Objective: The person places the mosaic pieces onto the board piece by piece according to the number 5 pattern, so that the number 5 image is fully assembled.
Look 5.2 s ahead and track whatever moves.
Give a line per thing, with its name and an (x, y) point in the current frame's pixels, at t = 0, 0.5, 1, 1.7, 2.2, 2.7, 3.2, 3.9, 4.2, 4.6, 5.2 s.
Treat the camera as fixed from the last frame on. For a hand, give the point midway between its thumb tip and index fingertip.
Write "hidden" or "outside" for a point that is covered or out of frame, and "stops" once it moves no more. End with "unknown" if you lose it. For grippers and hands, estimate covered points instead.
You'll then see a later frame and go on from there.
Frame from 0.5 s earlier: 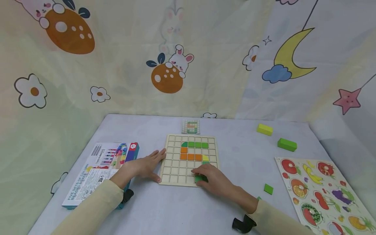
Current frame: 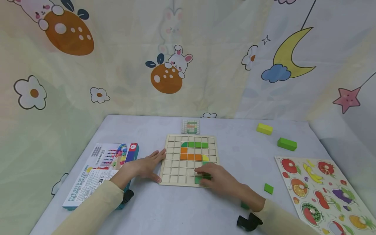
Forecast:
dark green square tile: (260, 200) (260, 200) (260, 202) (229, 185) (191, 180) stops
dark green quarter-circle tile: (244, 206) (244, 206) (244, 206) (244, 206) (244, 206) (244, 206) (244, 206) (244, 206) (244, 206) (244, 195) (243, 188)
right hand: (199, 178) (246, 178) (259, 203) (228, 185) (189, 182) (189, 180) (188, 180) (226, 175) (239, 193) (239, 197) (243, 186)

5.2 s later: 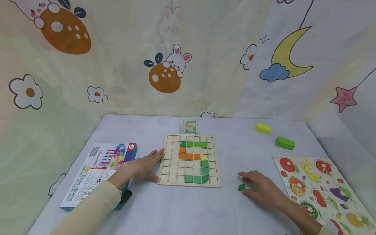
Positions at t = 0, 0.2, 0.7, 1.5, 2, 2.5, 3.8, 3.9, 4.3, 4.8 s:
dark green quarter-circle tile: (241, 187) (241, 186) (205, 173) (179, 177) stops
light green square tile: (267, 186) (267, 186) (267, 186) (267, 186) (267, 186) (267, 186) (217, 172) (203, 170) (181, 170) (181, 170)
right hand: (242, 185) (241, 184) (205, 172) (177, 174) (177, 178) (210, 171) (215, 171) (201, 170) (177, 171) (177, 170)

